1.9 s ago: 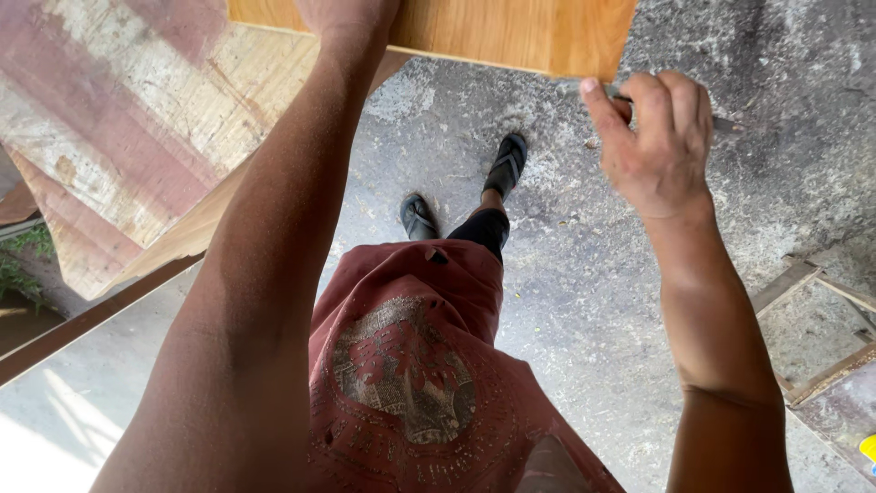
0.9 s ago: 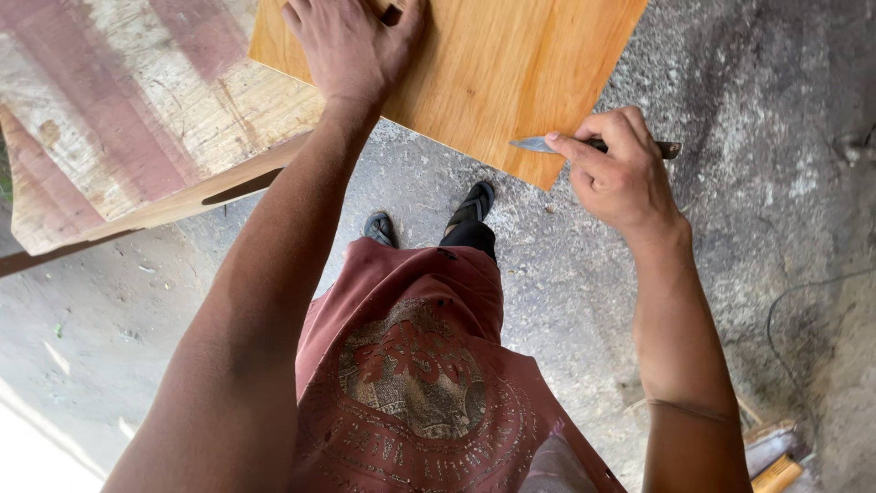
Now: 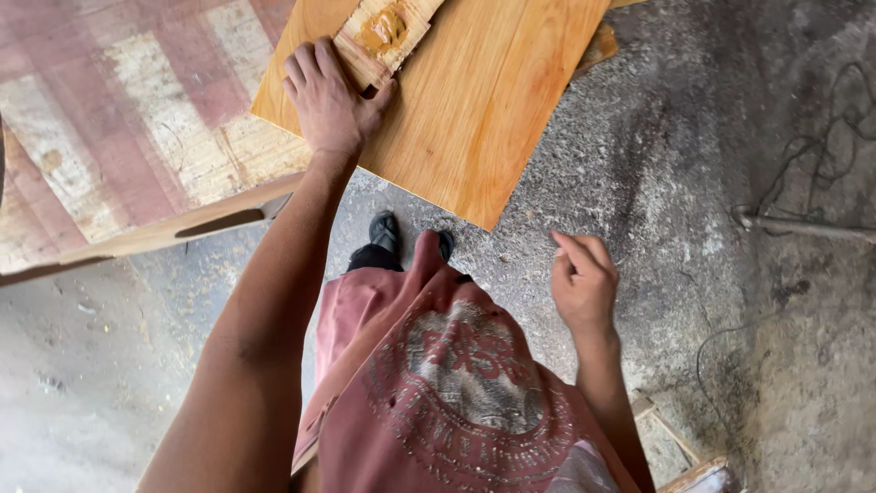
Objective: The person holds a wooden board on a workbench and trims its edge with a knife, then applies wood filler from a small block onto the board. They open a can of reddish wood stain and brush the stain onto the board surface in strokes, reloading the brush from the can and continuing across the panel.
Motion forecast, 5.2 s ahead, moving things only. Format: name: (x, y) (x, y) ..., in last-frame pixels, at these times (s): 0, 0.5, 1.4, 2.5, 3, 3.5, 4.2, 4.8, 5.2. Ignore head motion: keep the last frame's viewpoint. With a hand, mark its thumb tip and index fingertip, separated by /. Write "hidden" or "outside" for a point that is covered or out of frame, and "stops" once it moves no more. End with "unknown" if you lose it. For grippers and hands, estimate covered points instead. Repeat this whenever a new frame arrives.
small knife: (561, 251) (592, 271) (710, 112) outside (628, 40) (654, 59) (583, 88) (587, 61) (640, 36)
small wood block with filler: (385, 33) (392, 28) (520, 91) outside (224, 24) hidden hidden (142, 60) (142, 60)
left hand: (389, 80)/(326, 42) (394, 104)/(331, 58) (519, 167)/(457, 139) (552, 95)/(473, 66) (294, 82)/(220, 109) (177, 100)/(114, 127) (405, 156)/(409, 153) (451, 70)/(403, 27) (311, 126)/(303, 137)
right hand: (563, 250)/(557, 232) (605, 289)/(604, 268) (723, 136)/(719, 110) outside (654, 41)/(653, 27) (672, 59)/(668, 45) (605, 95)/(586, 84) (600, 81)/(586, 61) (649, 54)/(643, 31)

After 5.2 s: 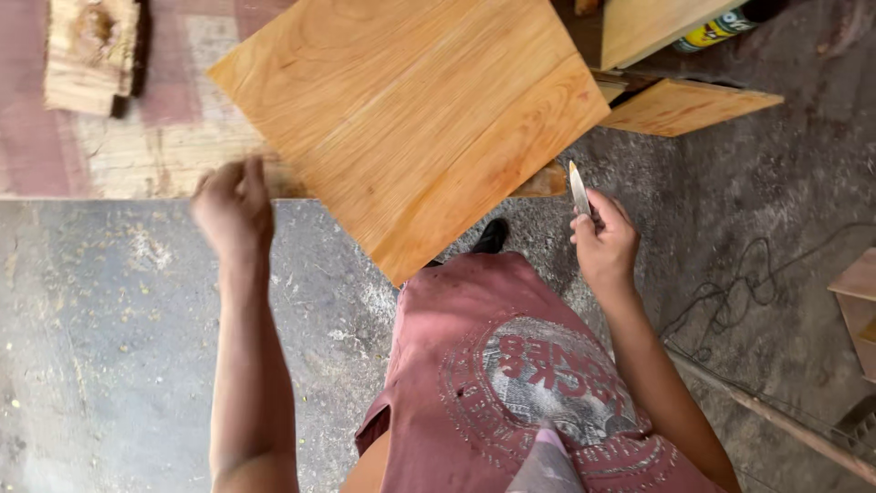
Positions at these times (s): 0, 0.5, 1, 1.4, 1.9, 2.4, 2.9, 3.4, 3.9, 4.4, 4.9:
small knife: (580, 196) (590, 158) (579, 145) (601, 159) (626, 173) (584, 165) (530, 169) (373, 94) outside outside (528, 95)
small wood block with filler: (93, 44) (93, 44) (93, 44) (93, 44) (93, 44) (93, 44) (93, 44) (93, 44) (83, 22) (103, 50) (122, 95)
left hand: (260, 161)/(249, 168) (337, 194)/(311, 163) (353, 192)/(325, 161) (347, 196)/(325, 174) (362, 189)/(359, 200) (352, 197)/(350, 188) (318, 192)/(311, 182) (176, 97)/(58, 94) (158, 65)/(27, 73) (159, 67)/(34, 74) (164, 79)/(54, 78)
right hand: (583, 214)/(584, 192) (582, 175)/(582, 154) (576, 161)/(583, 135) (597, 173)/(596, 166) (627, 185)/(628, 171) (597, 174)/(595, 159) (543, 178)/(538, 164) (394, 97)/(374, 83) outside outside (550, 112)/(537, 98)

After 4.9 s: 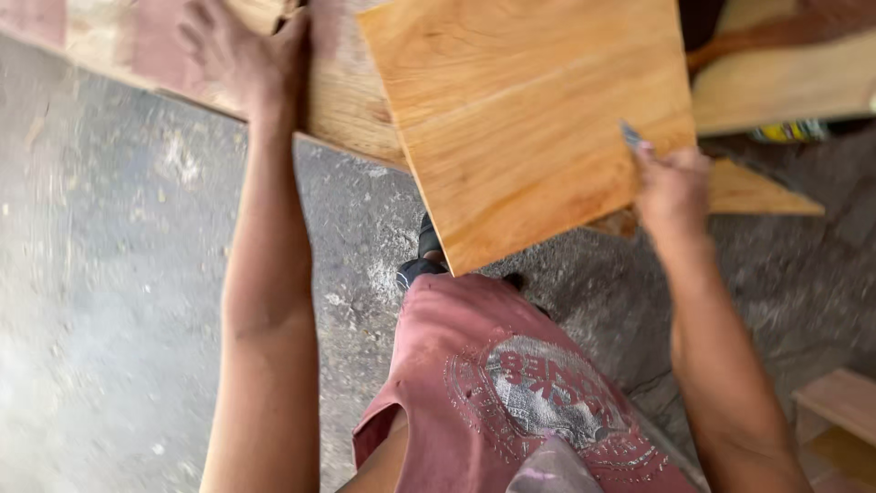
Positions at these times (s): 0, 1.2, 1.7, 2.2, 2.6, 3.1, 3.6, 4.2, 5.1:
small knife: (635, 141) (545, 269) (504, 253) (496, 273) (505, 133) (410, 51) (405, 74) outside (551, 139)
small wood block with filler: (263, 12) outside outside outside outside outside hidden hidden hidden
left hand: (304, 10)/outside outside unknown
right hand: (650, 164)/(643, 147) (527, 295)/(537, 287) (494, 267)/(510, 261) (486, 286)/(498, 278) (486, 169)/(497, 143) (422, 74)/(422, 47) (417, 95)/(417, 72) (398, 25)/outside (544, 166)/(553, 146)

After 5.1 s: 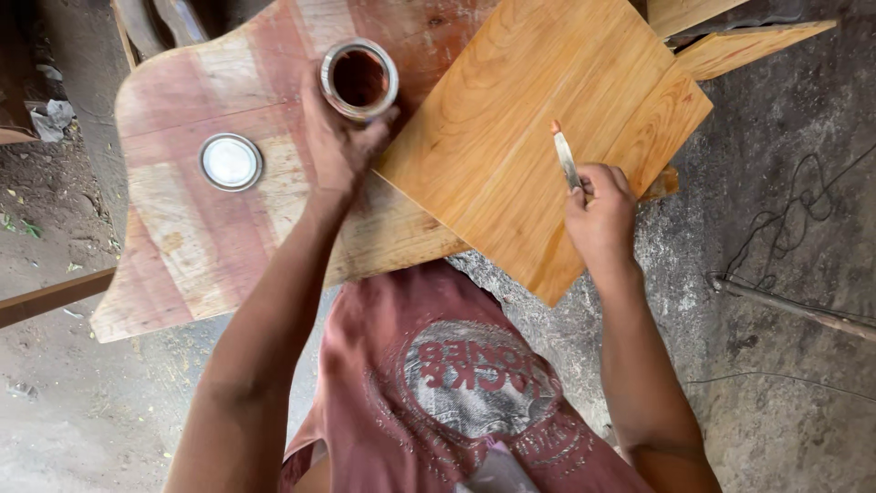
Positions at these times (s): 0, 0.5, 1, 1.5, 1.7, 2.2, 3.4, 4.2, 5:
small knife: (568, 163) (551, 123) (555, 116) (557, 112) (535, 126) (611, 71) (635, 47) (584, 83) (582, 82)
can of reddish wood stain: (359, 82) (425, 77) (435, 76) (441, 75) (440, 75) (433, 75) (432, 75) (433, 75) (436, 80)
left hand: (394, 114)/(317, 58) (455, 109)/(388, 66) (458, 110)/(395, 69) (462, 109)/(404, 71) (462, 109)/(406, 69) (460, 111)/(395, 68) stops
right hand: (574, 187)/(573, 168) (563, 136)/(557, 120) (569, 131)/(558, 114) (563, 126)/(554, 113) (556, 127)/(546, 115) (619, 87)/(616, 73) (645, 60)/(641, 44) (602, 96)/(592, 81) (589, 110)/(578, 94)

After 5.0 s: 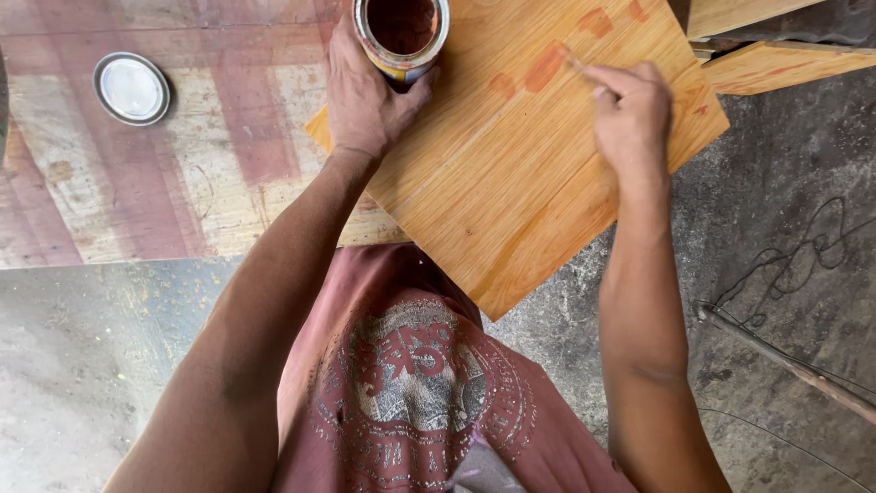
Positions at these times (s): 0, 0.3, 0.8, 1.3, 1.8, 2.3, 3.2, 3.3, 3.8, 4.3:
small knife: (580, 67) (566, 99) (555, 110) (533, 121) (517, 140) (533, 106) (532, 107) (497, 142) (527, 147) (548, 123)
right hand: (582, 103)/(573, 81) (580, 116)/(565, 91) (586, 118)/(578, 96) (549, 132)/(535, 122) (546, 159)/(534, 138) (551, 139)/(544, 113) (534, 148)/(528, 117) (514, 166)/(507, 136) (532, 172)/(522, 151) (554, 151)/(547, 131)

